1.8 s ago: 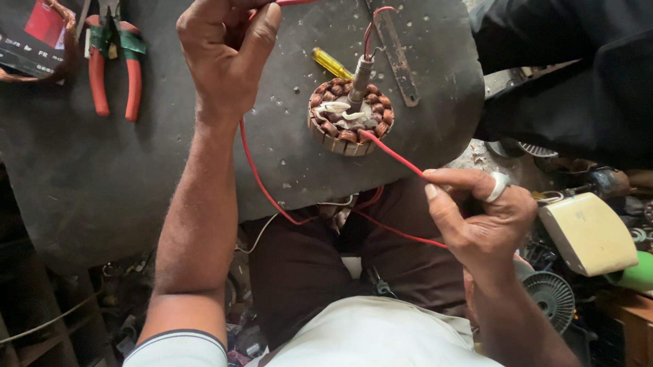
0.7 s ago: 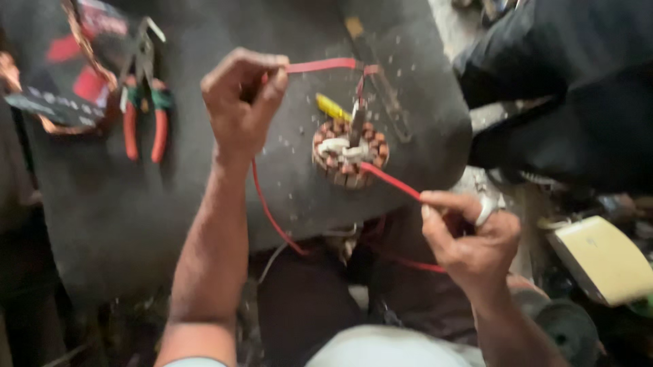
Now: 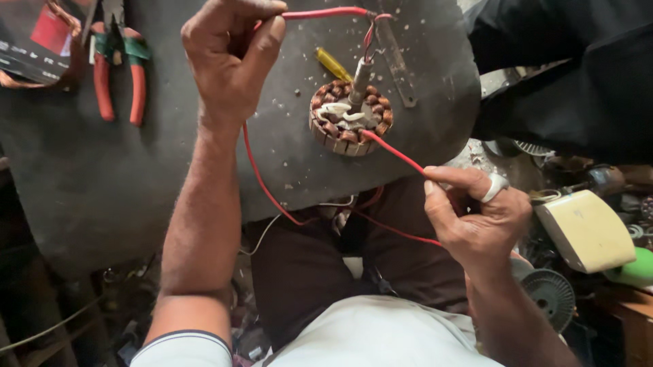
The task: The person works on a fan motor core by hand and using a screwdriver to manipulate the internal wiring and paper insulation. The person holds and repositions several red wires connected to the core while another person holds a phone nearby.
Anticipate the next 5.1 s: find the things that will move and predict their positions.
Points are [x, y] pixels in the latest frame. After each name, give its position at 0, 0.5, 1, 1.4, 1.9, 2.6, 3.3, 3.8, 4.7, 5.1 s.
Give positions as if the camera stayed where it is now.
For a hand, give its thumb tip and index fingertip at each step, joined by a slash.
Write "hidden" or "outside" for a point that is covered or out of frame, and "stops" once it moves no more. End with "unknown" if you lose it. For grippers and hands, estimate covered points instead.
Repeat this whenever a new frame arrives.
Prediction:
fan motor core with copper coils: [350, 116] [350, 116] [350, 116] [350, 116] [350, 116] [350, 116] [350, 116] [350, 116] [350, 116] [361, 124]
red test wire: [248, 148] [244, 146] [256, 141] [260, 149] [261, 150] [261, 155] [259, 156] [256, 159] stops
red test wire: [419, 169] [398, 173] [407, 168] [400, 164] [403, 193] [461, 123] [399, 139] [395, 138] [458, 116] [430, 151]
left hand: [276, 21]/[275, 12] [277, 19]/[274, 11] [280, 21]/[281, 16] [253, 34]/[255, 28] [254, 32]/[253, 38] [260, 42]/[260, 71] [256, 42]/[258, 66] [254, 44]/[256, 65] [252, 38]/[252, 59] [254, 43]/[253, 67]
right hand: [433, 181]/[434, 170] [411, 191]/[411, 177] [416, 187]/[420, 173] [421, 184]/[407, 172] [403, 188]/[392, 179] [426, 102]/[427, 103] [415, 135]/[413, 141] [414, 140]/[406, 145] [437, 102]/[444, 98] [438, 157]/[444, 156]

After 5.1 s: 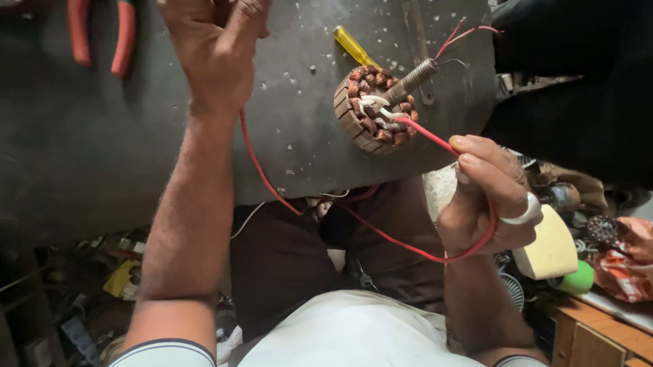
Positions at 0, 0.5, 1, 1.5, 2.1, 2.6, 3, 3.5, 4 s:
fan motor core with copper coils: [375, 108] [388, 121] [367, 104] [377, 96] stops
red test wire: [246, 135] [256, 124] [281, 157] [256, 85] [270, 82] [273, 82] [277, 85] [328, 21] [336, 15]
red test wire: [455, 152] [450, 172] [430, 139] [463, 111] [456, 168] [453, 162] [451, 163] [473, 178] [474, 181]
left hand: outside/[255, 15] outside [193, 41]/[199, 41] [260, 100]/[255, 98] [272, 97]/[265, 91] [276, 96]/[270, 92] [278, 98]/[271, 91] [318, 44]/[315, 30] [325, 29]/[326, 16]
right hand: [463, 159]/[471, 159] [440, 171]/[454, 167] [408, 127]/[418, 118] [454, 114]/[463, 96] [439, 166]/[460, 164] [436, 155]/[454, 158] [432, 154]/[450, 156] [446, 147]/[459, 153] [448, 146]/[457, 154]

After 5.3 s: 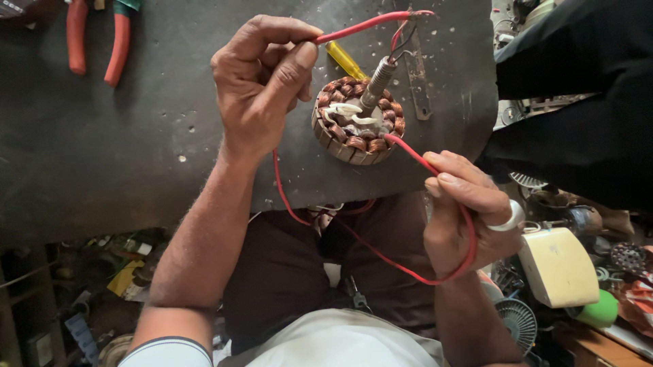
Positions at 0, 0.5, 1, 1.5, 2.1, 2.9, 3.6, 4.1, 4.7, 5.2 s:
red test wire: [320, 40] [319, 45] [324, 61] [324, 56] [319, 45] [318, 44] [318, 44] [318, 44] [321, 44] [323, 46]
red test wire: [451, 192] [443, 195] [449, 209] [447, 201] [458, 200] [448, 195] [447, 191] [452, 191] [451, 189] [447, 189]
left hand: [304, 47]/[310, 44] [304, 52]/[310, 40] [309, 71]/[314, 56] [306, 69]/[309, 55] [304, 53]/[309, 42] [304, 52]/[308, 39] [304, 50]/[309, 40] [303, 52]/[310, 40] [307, 52]/[311, 42] [307, 57]/[312, 46]

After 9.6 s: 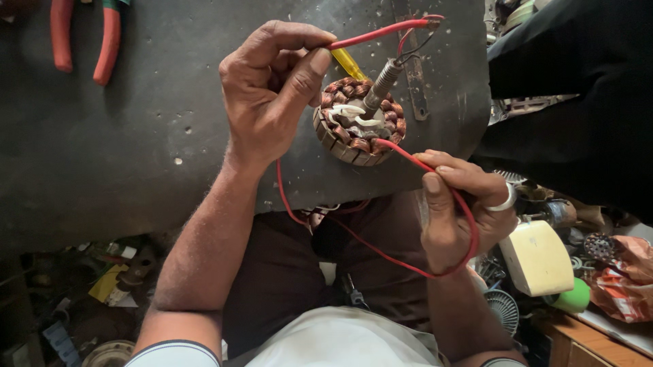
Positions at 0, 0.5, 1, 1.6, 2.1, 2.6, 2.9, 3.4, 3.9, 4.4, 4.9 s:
red test wire: [453, 190] [452, 189] [449, 190] [447, 191] [444, 191] [447, 194] [446, 193] [446, 199] [438, 199] [435, 199] [433, 197]
right hand: [427, 174]/[444, 178] [426, 175]/[445, 177] [426, 175]/[442, 177] [424, 176]/[444, 177] [422, 177]/[444, 179] [427, 180]/[448, 180] [423, 177]/[444, 179] [426, 185]/[447, 183] [419, 183]/[439, 185] stops

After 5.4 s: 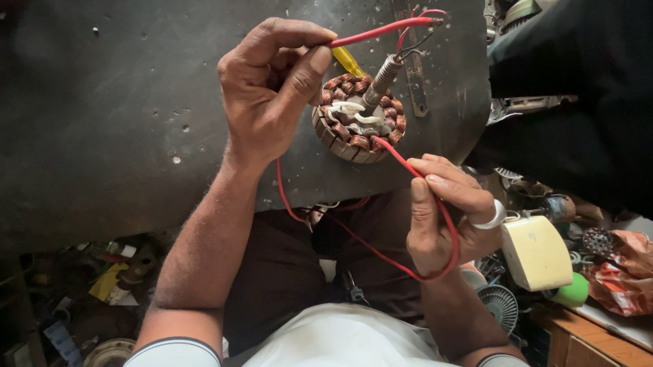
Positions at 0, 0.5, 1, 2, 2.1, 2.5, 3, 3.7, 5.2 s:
fan motor core with copper coils: [359, 116] [359, 116] [359, 116] [359, 116] [359, 116] [359, 116] [359, 116] [359, 116] [360, 103]
red test wire: [337, 43] [334, 41] [335, 41] [279, 129] [280, 134] [291, 145] [328, 173] [281, 153] [282, 126]
red test wire: [436, 196] [435, 198] [436, 201] [431, 212] [430, 218] [427, 225] [352, 213] [297, 179] [292, 139]
left hand: [319, 53]/[325, 42] [318, 49]/[322, 45] [321, 48]/[324, 42] [278, 142]/[271, 129] [282, 147]/[273, 135] [294, 159]/[286, 146] [320, 199]/[338, 189] [283, 172]/[305, 160] [355, 144]/[304, 132]
right hand: [416, 179]/[435, 181] [417, 181]/[438, 184] [417, 182]/[439, 185] [408, 188]/[431, 193] [407, 192]/[430, 199] [403, 202]/[429, 212] [338, 229]/[362, 212] [315, 220]/[311, 201] outside

